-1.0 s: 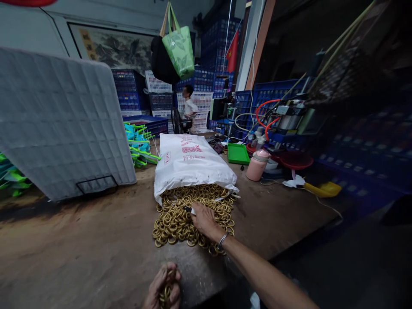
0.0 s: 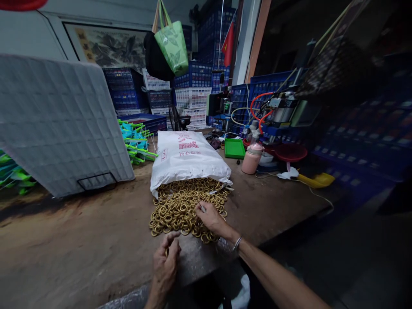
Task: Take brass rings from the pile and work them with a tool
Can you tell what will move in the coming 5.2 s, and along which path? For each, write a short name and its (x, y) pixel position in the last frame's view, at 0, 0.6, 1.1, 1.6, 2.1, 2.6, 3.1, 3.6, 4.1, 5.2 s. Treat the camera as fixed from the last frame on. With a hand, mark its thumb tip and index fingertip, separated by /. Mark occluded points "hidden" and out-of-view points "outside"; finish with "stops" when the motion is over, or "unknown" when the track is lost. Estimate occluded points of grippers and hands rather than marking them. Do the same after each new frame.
small blade tool with white-wrapped handle: (202, 208) (196, 227) (192, 238) (189, 244) (186, 249) (200, 212) (195, 206) (194, 229) (192, 235) (187, 246)
handful of brass rings: (173, 261) (180, 251) (176, 259) (176, 259) (173, 263) (176, 273) (174, 268) (179, 246) (179, 250) (174, 259)
left hand: (179, 239)/(179, 234) (185, 251)/(187, 245) (183, 248)/(184, 258) (177, 247)/(179, 254) (179, 252)/(180, 265) (179, 252)/(183, 260) (178, 253)/(179, 250) (180, 232)/(181, 230) (181, 240)/(181, 251) (178, 242)/(179, 251)
right hand: (197, 210)/(196, 214) (189, 238)/(188, 240) (183, 242)/(188, 248) (188, 247)/(186, 252) (193, 253)/(186, 251) (203, 217)/(197, 212) (200, 209)/(197, 209) (196, 232)/(191, 233) (185, 235)/(188, 248) (193, 250)/(185, 250)

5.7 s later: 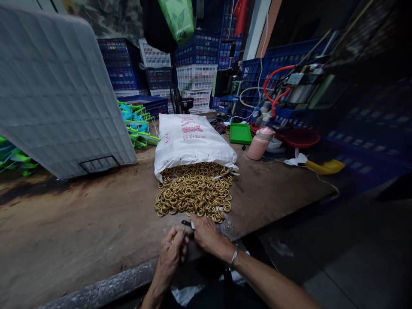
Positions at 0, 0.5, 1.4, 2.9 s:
left hand: (186, 228)/(187, 238) (216, 253)/(214, 255) (217, 274)/(215, 277) (218, 273)/(217, 275)

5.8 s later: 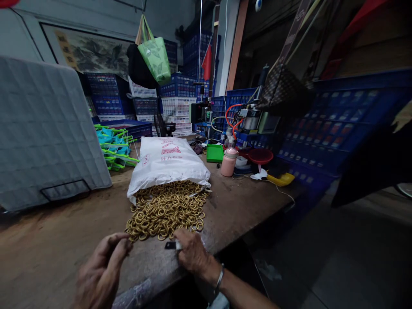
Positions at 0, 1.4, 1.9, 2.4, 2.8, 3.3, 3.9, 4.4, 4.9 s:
small blade tool with white-wrapped handle: (174, 245) (183, 196) (187, 196) (196, 207) (192, 232) (187, 245) (185, 252) (184, 266) (178, 273)
handful of brass rings: hidden hidden hidden hidden (179, 250) (176, 259) (176, 266) (173, 267) (171, 271)
right hand: (183, 248)/(175, 244) (186, 199)/(184, 196) (189, 199)/(186, 199) (190, 210)/(193, 215) (184, 240)/(190, 244) (178, 245)/(181, 255) (176, 250)/(179, 265) (184, 271)/(178, 270) (185, 274)/(178, 270)

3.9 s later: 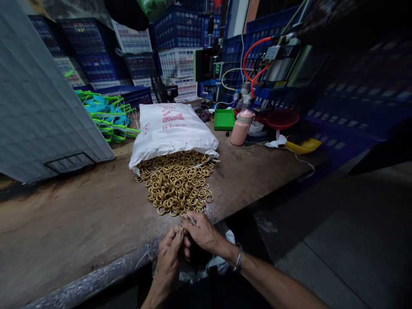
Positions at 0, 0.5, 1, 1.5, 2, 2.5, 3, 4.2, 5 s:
small blade tool with white-wrapped handle: (191, 220) (190, 231) (185, 236) (212, 197) (210, 202) (193, 222) (192, 222) (211, 188) (191, 221)
handful of brass rings: (182, 232) (179, 233) (177, 238) (183, 247) (183, 246) (181, 230) (180, 235) (175, 252) (178, 231)
left hand: (183, 230)/(186, 236) (180, 232)/(182, 238) (181, 239)/(183, 243) (185, 240)/(189, 245) (185, 227)/(187, 229) (183, 230)/(183, 232) (180, 232)/(183, 239) (179, 234)/(183, 231) (180, 232)/(182, 234)
right hand: (181, 219)/(185, 231) (190, 235)/(184, 234) (192, 238)/(185, 233) (215, 200)/(212, 194) (210, 206)/(206, 202) (184, 221)/(187, 226) (186, 221)/(186, 229) (215, 192)/(215, 189) (182, 220)/(185, 228)

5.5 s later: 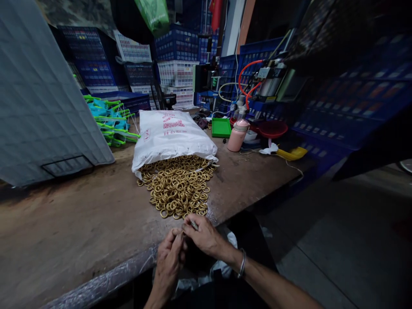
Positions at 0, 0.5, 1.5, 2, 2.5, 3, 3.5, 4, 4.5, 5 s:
small blade tool with white-wrapped handle: (193, 224) (188, 235) (170, 208) (176, 200) (180, 211) (184, 207) (178, 220) (170, 196) (175, 190) (183, 205)
handful of brass rings: (182, 236) (179, 241) (162, 255) (165, 238) (166, 224) (172, 226) (169, 229) (161, 242) (157, 235) (169, 219)
left hand: (183, 232)/(184, 239) (181, 233)/(181, 238) (164, 236)/(168, 233) (165, 220)/(167, 221) (173, 220)/(172, 219) (171, 218)/(173, 225) (170, 221)/(171, 231) (161, 224)/(166, 230) (158, 220)/(161, 219) (170, 210)/(172, 216)
right hand: (184, 226)/(187, 231) (192, 237)/(186, 236) (176, 210)/(173, 203) (176, 204)/(174, 202) (169, 211)/(176, 217) (176, 207)/(179, 218) (187, 223)/(179, 222) (175, 199)/(173, 198) (175, 193)/(174, 195) (175, 207)/(179, 214)

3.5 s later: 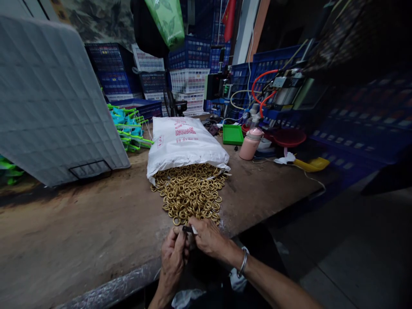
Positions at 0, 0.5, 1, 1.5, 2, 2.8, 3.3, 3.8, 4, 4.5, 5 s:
small blade tool with white-wrapped handle: (191, 229) (183, 204) (187, 198) (197, 215) (193, 224) (194, 219) (187, 230) (196, 191) (192, 193) (196, 201) (191, 219)
handful of brass rings: (183, 239) (175, 252) (172, 243) (183, 228) (180, 245) (181, 238) (180, 239) (176, 249) (175, 247) (176, 233) (181, 230)
left hand: (184, 230)/(185, 240) (176, 233)/(180, 239) (172, 228)/(175, 227) (184, 220)/(185, 225) (186, 226)/(184, 229) (183, 228)/(184, 235) (183, 229)/(182, 233) (177, 229)/(183, 235) (177, 229)/(179, 227) (178, 218)/(180, 217) (184, 222)/(185, 228)
right hand: (199, 233)/(192, 231) (187, 207)/(186, 206) (188, 201)/(187, 204) (189, 217)/(193, 224) (184, 224)/(185, 229) (190, 222)/(189, 225) (193, 233)/(188, 229) (200, 195)/(194, 191) (196, 195)/(192, 192) (199, 205)/(191, 202) (185, 221)/(187, 224)

